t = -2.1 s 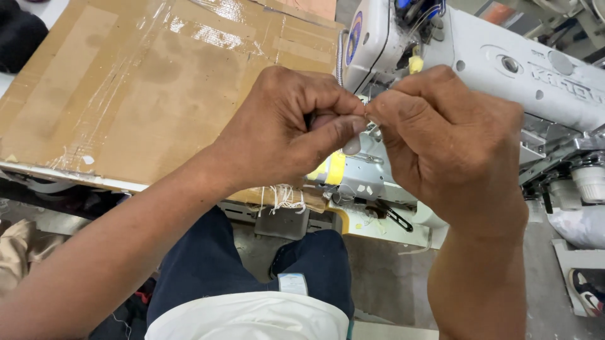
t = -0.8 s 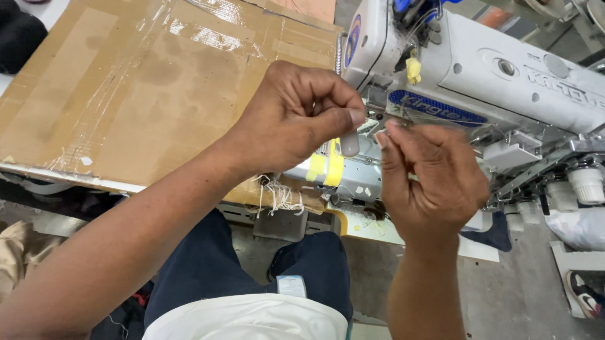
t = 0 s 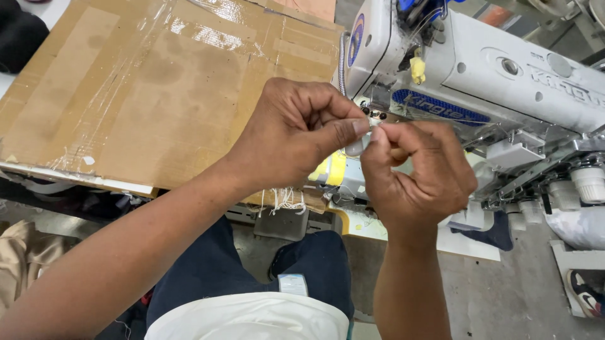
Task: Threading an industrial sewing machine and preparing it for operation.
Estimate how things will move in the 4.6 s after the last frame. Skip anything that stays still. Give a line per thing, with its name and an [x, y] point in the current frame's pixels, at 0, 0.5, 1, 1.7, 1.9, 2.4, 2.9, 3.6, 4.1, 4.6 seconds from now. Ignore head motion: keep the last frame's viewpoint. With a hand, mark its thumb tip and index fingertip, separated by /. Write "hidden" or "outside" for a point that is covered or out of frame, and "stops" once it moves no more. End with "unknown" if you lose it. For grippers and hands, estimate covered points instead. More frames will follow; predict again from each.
black thread snips: [398, 217] [398, 217] [398, 217] [374, 225] [353, 218] [309, 182] [288, 138] [286, 135] [325, 132] [313, 153]
long thin white sewing thread: [374, 124] [373, 118] [357, 115] [334, 111] [338, 113] [342, 111] [347, 117] [358, 120] [354, 120] [285, 138]
left hand: [368, 123]/[364, 129] [333, 113]/[329, 127] unknown
right hand: [387, 124]/[384, 130] [404, 135]/[401, 140] [386, 211]/[394, 205] [397, 243]/[396, 232] [393, 243]/[391, 229] [406, 209]/[434, 177] [376, 135]/[394, 119] [364, 126]/[378, 126] [378, 121]/[394, 122] [398, 177]/[416, 168]

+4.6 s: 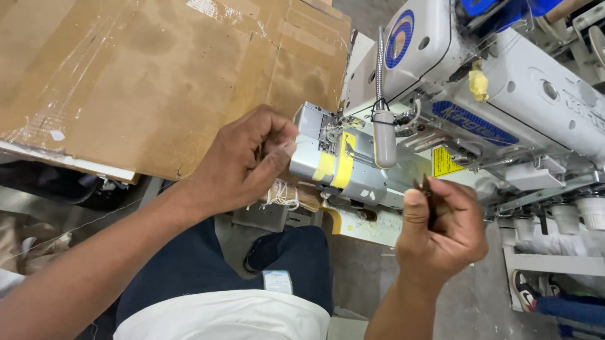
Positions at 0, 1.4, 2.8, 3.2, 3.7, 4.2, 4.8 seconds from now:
black thread snips: [428, 198] [438, 197] [412, 222] [338, 180] [474, 193] [450, 192] [451, 185]
long thin white sewing thread: [301, 138] [366, 107] [264, 212] [264, 255] [330, 191] [424, 102] [432, 141]
left hand: [294, 145]/[294, 141] [358, 108]/[353, 124] [258, 219]/[249, 232] [254, 260]/[250, 272] [240, 174]/[244, 129] [398, 109]/[400, 113] [409, 135]/[403, 140]
right hand: [414, 190]/[432, 182] [418, 187]/[443, 177] [393, 206]/[415, 203] [329, 175]/[340, 171] [454, 182]/[473, 170] [426, 176]/[445, 169] [420, 147]/[433, 146]

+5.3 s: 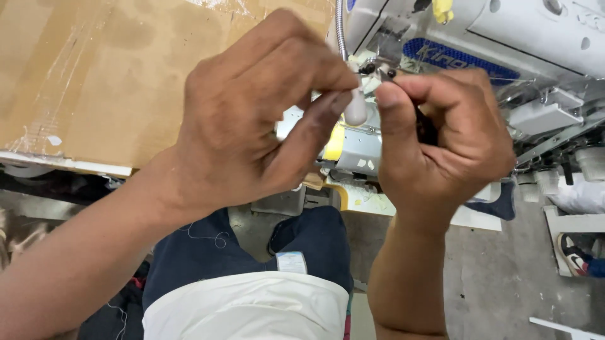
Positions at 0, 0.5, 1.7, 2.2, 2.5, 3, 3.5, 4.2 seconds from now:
black thread snips: [422, 121] [427, 139] [448, 142] [420, 207] [429, 215] [435, 207] [431, 206] [384, 199]
long thin white sewing thread: [361, 87] hidden [388, 137] [322, 118] [322, 127] [321, 139] [321, 148] [294, 197]
left hand: [343, 89]/[344, 93] [356, 125]/[354, 96] [368, 129]/[372, 118] [322, 120]/[309, 97] [350, 89]/[329, 86] [325, 85]/[332, 83] [312, 147]/[307, 157] [290, 202]/[285, 206]
right hand: [391, 79]/[403, 89] [393, 116]/[403, 118] [428, 114]/[442, 115] [390, 194]/[403, 196] [399, 197]/[406, 201] [415, 188]/[419, 211] [412, 188]/[418, 194] [368, 209]/[372, 206]

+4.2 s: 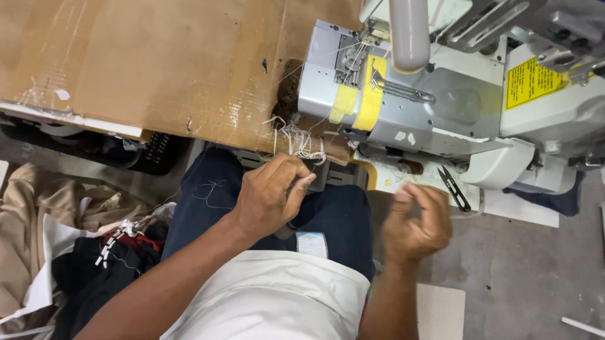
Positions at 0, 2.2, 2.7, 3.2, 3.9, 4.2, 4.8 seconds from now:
long thin white sewing thread: [317, 170] [410, 99] outside outside [487, 0] outside outside
right hand: [403, 190]/[408, 186] [412, 122]/[436, 99] outside outside outside/[513, 8] outside outside/[501, 9]

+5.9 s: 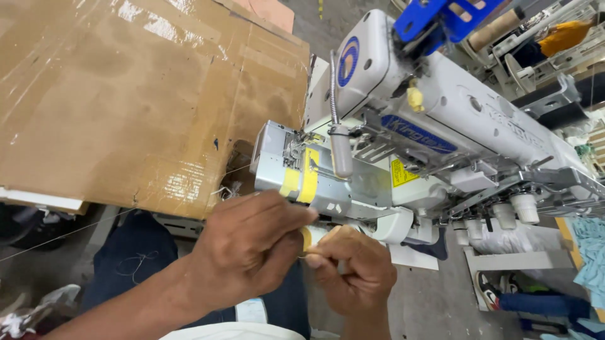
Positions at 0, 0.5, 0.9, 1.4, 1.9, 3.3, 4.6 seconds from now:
long thin white sewing thread: [307, 253] [342, 212] [327, 239] [318, 240] [325, 236] [363, 172] [384, 115]
left hand: [297, 225]/[309, 219] [285, 289]/[293, 281] [298, 257]/[319, 240] [286, 275]/[304, 259] [311, 244]/[314, 235] [330, 190]/[326, 185] [339, 181]/[337, 169]
right hand: [311, 258]/[312, 256] [350, 225]/[342, 214] [316, 266]/[310, 284] [340, 241]/[335, 238] [339, 236]/[348, 229] [389, 109]/[393, 117] [390, 110]/[399, 110]

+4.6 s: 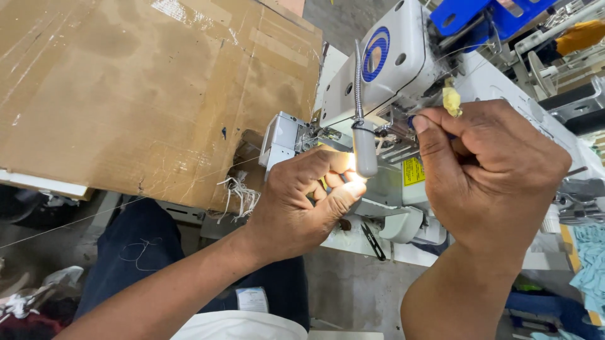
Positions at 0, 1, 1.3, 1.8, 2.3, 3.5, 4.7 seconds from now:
long thin white sewing thread: [412, 117] [405, 116] [404, 120] [414, 120] [406, 113] [399, 111] [359, 192]
left hand: [359, 184]/[357, 172] [395, 134]/[378, 117] [396, 129]/[376, 116] [389, 128]/[376, 118] [375, 134]/[365, 119] [395, 126]/[379, 119] [369, 123]/[342, 85]
right hand: [420, 112]/[429, 113] [416, 111]/[425, 113] [417, 109]/[423, 106] [422, 117]/[437, 107] [415, 106]/[422, 108] [407, 106]/[415, 108] [362, 201]/[369, 189]

